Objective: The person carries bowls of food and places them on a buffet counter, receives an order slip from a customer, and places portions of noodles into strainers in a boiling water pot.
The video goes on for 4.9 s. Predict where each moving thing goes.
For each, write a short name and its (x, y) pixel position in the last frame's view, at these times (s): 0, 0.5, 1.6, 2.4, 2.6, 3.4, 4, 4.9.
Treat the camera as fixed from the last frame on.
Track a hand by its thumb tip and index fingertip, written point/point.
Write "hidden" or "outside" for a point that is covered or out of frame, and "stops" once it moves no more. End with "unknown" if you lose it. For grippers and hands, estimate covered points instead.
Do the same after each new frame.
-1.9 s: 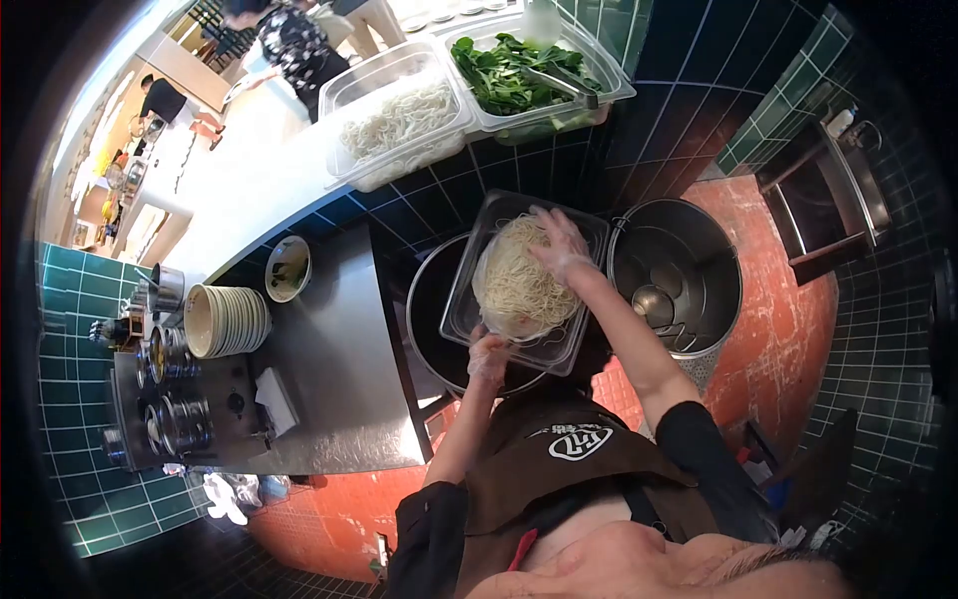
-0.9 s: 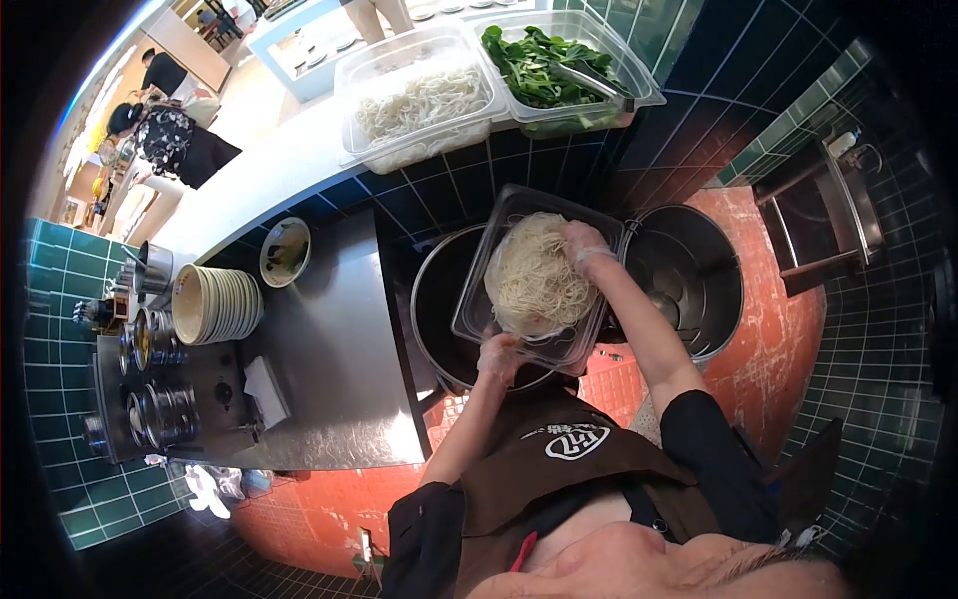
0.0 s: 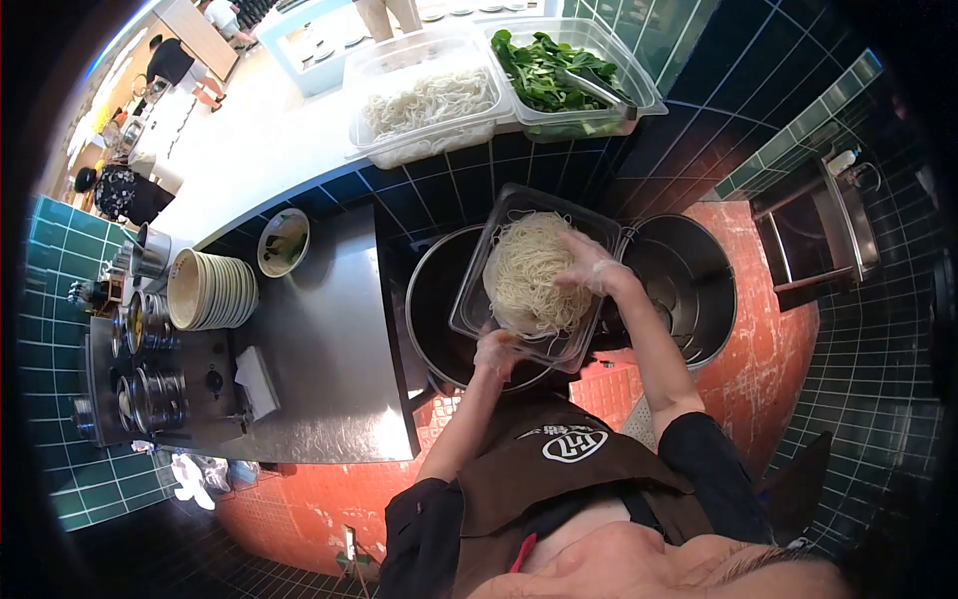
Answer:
large handful of yellow noodles: (551, 255) (568, 209) (587, 205) (777, 176) (786, 209) (655, 324) (655, 324) hidden
right hand: (560, 263)/(559, 239) (570, 198)/(573, 186) (592, 205)/(593, 182) (804, 172)/(795, 148) (796, 212)/(795, 191) (687, 310)/(687, 302) (677, 306)/(675, 299) (565, 241)/(557, 236)

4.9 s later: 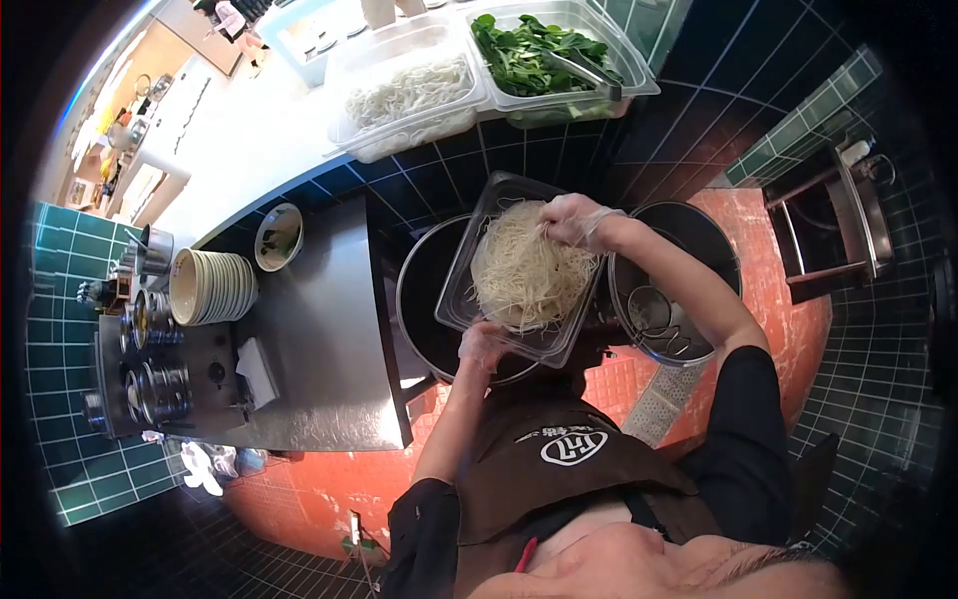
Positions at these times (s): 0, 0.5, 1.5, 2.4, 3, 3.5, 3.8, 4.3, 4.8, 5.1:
clear plastic tub of thin yellow noodles: (524, 270) (527, 269) (530, 265) (413, 320) (250, 236) (293, 141) stops
small handful of yellow noodles: (539, 232) (590, 150) (681, 304) hidden hidden hidden hidden hidden hidden hidden
metal noodle strainer basket: (648, 310) (648, 310) (648, 310) (680, 316) (662, 312) (649, 309) (647, 315) stops
left hand: (497, 326)/(494, 312) (497, 327)/(497, 306) (488, 325)/(497, 316) (385, 400)/(390, 399) (248, 302)/(254, 300) (265, 189)/(280, 181) (295, 232)/(314, 222) (516, 293)/(518, 283) (575, 310)/(573, 300) (553, 327)/(557, 314)
right hand: (547, 232)/(540, 226) (623, 126)/(605, 117) (693, 306)/(687, 295) (718, 325)/(713, 333) (658, 333)/(654, 330) (651, 353)/(641, 339) (661, 366)/(657, 337) (657, 357)/(664, 337) (744, 332)/(745, 317) (699, 391)/(700, 377)

